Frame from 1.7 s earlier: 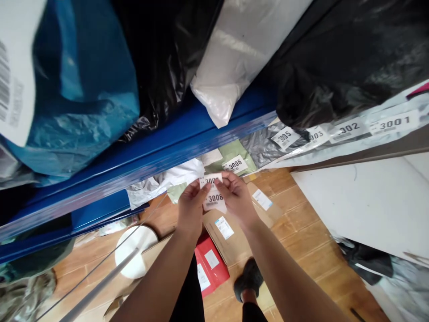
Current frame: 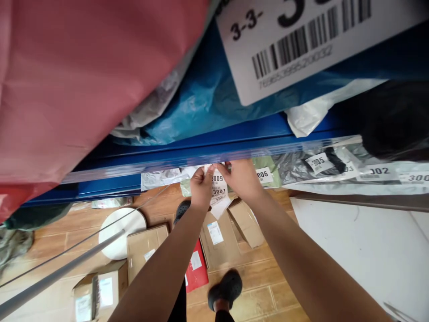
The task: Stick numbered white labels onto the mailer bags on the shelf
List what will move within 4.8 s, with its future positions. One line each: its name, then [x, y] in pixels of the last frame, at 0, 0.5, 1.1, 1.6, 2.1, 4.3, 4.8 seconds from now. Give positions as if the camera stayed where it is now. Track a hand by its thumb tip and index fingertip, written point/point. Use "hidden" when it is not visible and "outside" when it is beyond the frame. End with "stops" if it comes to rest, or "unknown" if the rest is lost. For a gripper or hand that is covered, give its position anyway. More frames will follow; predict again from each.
strip of numbered white labels: [219, 190] [220, 208] [173, 179] [176, 185] [180, 186] hidden outside
white label 3009: [217, 179] [217, 187] [170, 163] hidden hidden [171, 157] [171, 157]
white label 3001: [219, 191] [220, 203] [173, 175] [175, 173] [176, 171] hidden hidden
white label 3002: hidden [218, 222] [174, 185] [176, 185] [179, 183] hidden hidden
left hand: [215, 166]/[213, 175] [217, 184]/[213, 199] [168, 167]/[169, 167] [172, 161]/[170, 166] [175, 159]/[174, 164] unknown
right hand: [215, 163]/[215, 165] [221, 158]/[223, 159] [186, 160]/[180, 160] [173, 158]/[178, 157] [177, 158]/[180, 154] unknown

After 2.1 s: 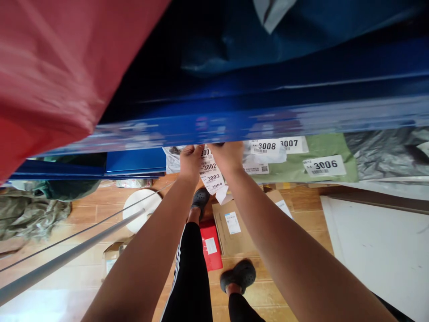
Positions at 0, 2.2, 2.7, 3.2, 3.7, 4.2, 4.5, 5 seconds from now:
strip of numbered white labels: [211, 172] hidden outside outside [288, 278] [281, 267] [273, 266] [278, 273]
white label 3001: [207, 154] hidden hidden outside [288, 272] [282, 262] [272, 255] [285, 234]
white label 3002: [210, 167] hidden hidden outside [295, 290] [285, 276] [276, 268] [280, 274]
white label 3003: [213, 178] hidden hidden hidden hidden hidden [274, 272] [279, 276]

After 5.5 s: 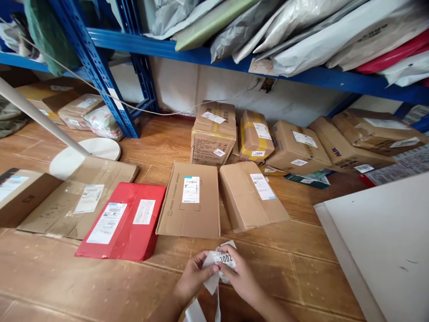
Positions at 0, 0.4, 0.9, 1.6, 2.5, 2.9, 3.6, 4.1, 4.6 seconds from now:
strip of numbered white labels: [221, 265] [197, 270] outside outside [92, 316] outside [84, 307] [77, 296] [84, 301]
white label 3002: [225, 259] [195, 250] [131, 311] [189, 240] stops
white label 3003: [222, 285] [198, 274] outside outside [96, 298] [100, 290] hidden hidden hidden
white label 3004: hidden [201, 291] [158, 319] outside outside [98, 310] [90, 294] [80, 279] [86, 282]
left hand: [218, 264]/[217, 261] [194, 258]/[199, 257] [126, 317]/outside outside [87, 285]/[94, 299] [94, 299]/[87, 311] [68, 292]/[82, 299] [66, 277]/[82, 272] [81, 278]/[88, 278]
right hand: [216, 259]/[215, 255] [195, 252]/[200, 245] [139, 288]/[148, 288] [178, 241]/[185, 244] [98, 290]/[110, 284] [111, 278]/[118, 277] [73, 301]/[90, 286] [82, 275]/[90, 278] [87, 275]/[100, 281]

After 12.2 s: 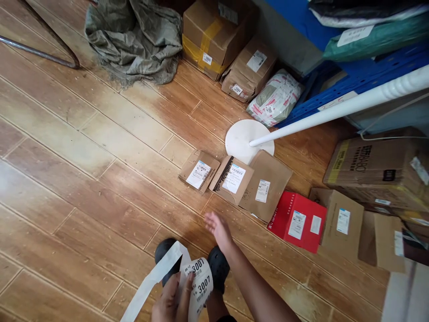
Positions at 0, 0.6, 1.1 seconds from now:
right hand: [215, 213]/[209, 216] [194, 258]/[194, 256] [192, 257]/[189, 257]

